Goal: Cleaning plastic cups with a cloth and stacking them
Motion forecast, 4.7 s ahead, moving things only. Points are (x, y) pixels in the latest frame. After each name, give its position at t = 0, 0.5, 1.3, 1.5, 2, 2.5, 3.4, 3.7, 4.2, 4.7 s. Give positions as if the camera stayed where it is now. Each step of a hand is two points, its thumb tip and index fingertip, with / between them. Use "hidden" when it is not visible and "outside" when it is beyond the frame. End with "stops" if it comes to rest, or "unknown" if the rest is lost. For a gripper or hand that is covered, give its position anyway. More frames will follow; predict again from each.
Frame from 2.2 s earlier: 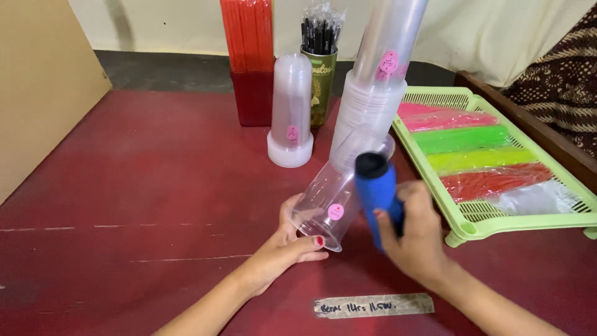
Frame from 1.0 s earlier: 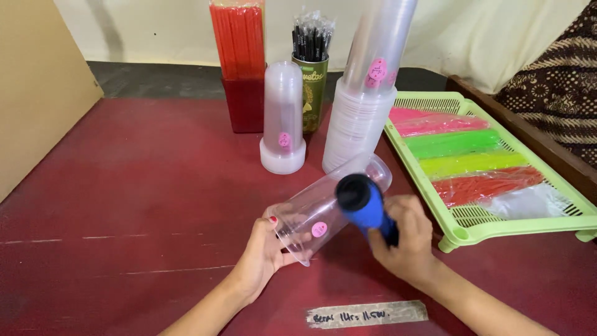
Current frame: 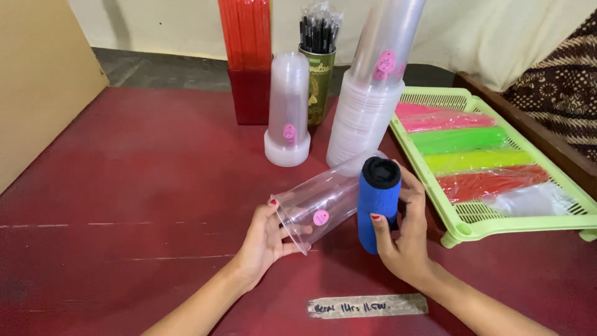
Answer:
clear plastic cup with pink sticker: (328, 197) (331, 201) (338, 187) (332, 184) (344, 206) (348, 196) (347, 196) (337, 199) (345, 199) (341, 194)
rolled blue cloth with black edge: (379, 203) (377, 208) (362, 203) (326, 233) (387, 178) (346, 215) (320, 243) (374, 185) (345, 221) (320, 251)
left hand: (273, 201)/(302, 193) (268, 191)/(304, 191) (302, 217)/(317, 203) (295, 217)/(306, 207) (319, 239)/(306, 195) (294, 213)/(309, 196) (286, 211)/(305, 197) (291, 218)/(295, 189) (317, 237)/(298, 196) (286, 218)/(307, 207)
right hand: (377, 214)/(389, 190) (379, 223)/(388, 198) (370, 220)/(377, 197) (345, 251)/(346, 225) (395, 192)/(406, 166) (359, 234)/(360, 207) (346, 257)/(331, 240) (390, 206)/(392, 180) (355, 240)/(358, 206) (343, 263)/(334, 242)

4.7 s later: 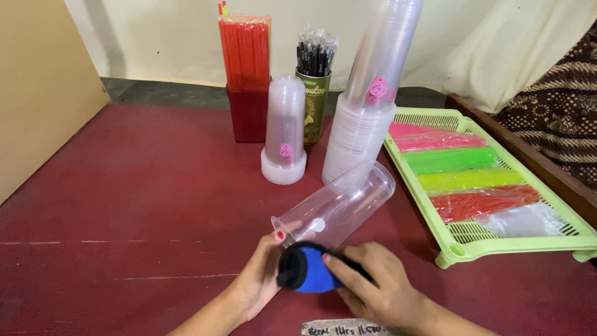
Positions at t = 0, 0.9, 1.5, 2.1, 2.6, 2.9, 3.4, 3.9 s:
clear plastic cup with pink sticker: (336, 211) (333, 212) (340, 210) (347, 219) (345, 222) (345, 224) (341, 218) (344, 215)
rolled blue cloth with black edge: (315, 269) (339, 232) (319, 260) (321, 260) (316, 259) (318, 258) (335, 231) (311, 265)
left hand: (281, 235)/(303, 224) (289, 234)/(298, 218) (283, 226)/(304, 220) (295, 229)/(313, 222) (292, 227)/(311, 216) (295, 231)/(310, 219) (306, 245)/(302, 215) (278, 226)/(295, 208)
right hand: (338, 281)/(328, 259) (348, 248)/(348, 215) (335, 281)/(329, 262) (335, 276)/(331, 232) (331, 279)/(326, 233) (334, 278)/(329, 232) (347, 255)/(348, 210) (330, 288)/(321, 241)

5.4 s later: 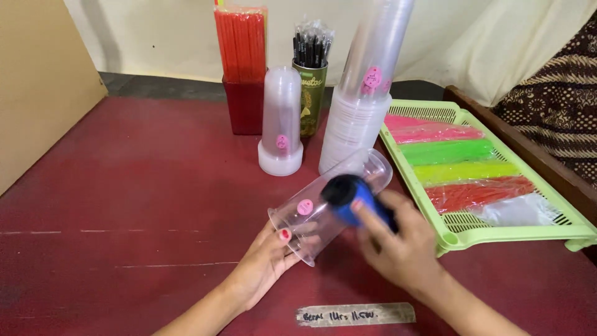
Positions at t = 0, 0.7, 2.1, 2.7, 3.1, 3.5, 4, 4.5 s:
clear plastic cup with pink sticker: (328, 203) (323, 216) (288, 213) (317, 239) (323, 243) (317, 231) (324, 250) (331, 255)
rolled blue cloth with black edge: (358, 203) (297, 287) (297, 237) (296, 224) (301, 227) (296, 225) (297, 233) (309, 245)
left hand: (288, 231)/(301, 205) (282, 222)/(282, 223) (309, 246)/(303, 219) (335, 283)/(329, 233) (347, 312)/(341, 245) (283, 218)/(282, 200) (260, 211)/(287, 199) (267, 217)/(294, 205)
right hand: (365, 225)/(356, 205) (315, 311)/(288, 298) (331, 264)/(316, 233) (321, 289)/(310, 260) (324, 264)/(320, 246) (331, 267)/(317, 259) (322, 271)/(317, 250) (332, 265)/(318, 238)

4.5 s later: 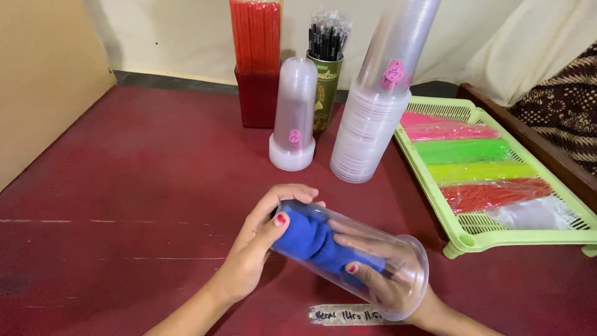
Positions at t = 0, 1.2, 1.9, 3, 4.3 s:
clear plastic cup with pink sticker: (349, 256) (341, 264) (359, 260) (346, 266) (335, 272)
rolled blue cloth with black edge: (324, 244) (322, 259) (336, 252) (322, 260) (313, 261)
left hand: (284, 214)/(311, 202) (273, 205)/(292, 208) (286, 222)/(301, 173) (298, 219)/(309, 203) (301, 204)/(303, 215)
right hand: (347, 264)/(332, 236) (366, 316)/(323, 247) (368, 317)/(347, 238) (351, 319)/(320, 258) (333, 308)/(305, 271)

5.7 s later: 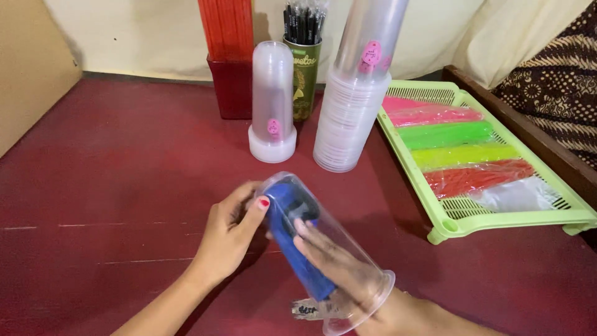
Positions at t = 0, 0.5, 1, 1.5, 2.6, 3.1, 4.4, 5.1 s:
clear plastic cup with pink sticker: (323, 250) (318, 262) (259, 204) (222, 149) (270, 181) (300, 201) (344, 231) (355, 229)
rolled blue cloth with black edge: (300, 238) (296, 256) (309, 236) (364, 182) (379, 211) (380, 216) (401, 210) (397, 229)
left hand: (266, 198)/(277, 195) (256, 202)/(283, 204) (169, 158)/(216, 151) (134, 132)/(175, 131) (206, 219)/(207, 146) (270, 260)/(248, 189) (342, 297)/(320, 213) (374, 275)/(367, 162)
right hand: (327, 299)/(297, 242) (303, 275)/(290, 224) (375, 243)/(361, 233) (444, 168)/(393, 167) (426, 220)/(360, 172) (392, 190)/(359, 179) (436, 169)/(406, 187) (411, 187)/(388, 203)

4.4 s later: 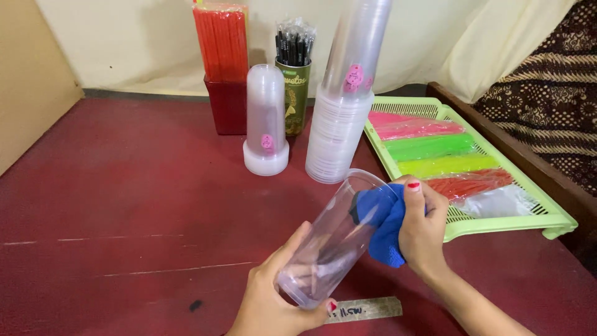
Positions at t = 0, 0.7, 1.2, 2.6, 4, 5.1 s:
clear plastic cup with pink sticker: (331, 241) (341, 238) (339, 263) (347, 269) (359, 264) (364, 270)
rolled blue cloth with black edge: (384, 220) (378, 237) (386, 236) (391, 221) (419, 229) (412, 227)
left hand: (330, 305)/(309, 224) (359, 282)/(350, 176) (391, 187)/(375, 217) (377, 205)/(352, 205) (395, 195)/(375, 201) (382, 201)/(357, 215)
right hand: (414, 181)/(388, 198) (388, 199)/(370, 214) (399, 189)/(386, 213) (387, 175)/(380, 198) (422, 190)/(399, 199) (429, 181)/(400, 199)

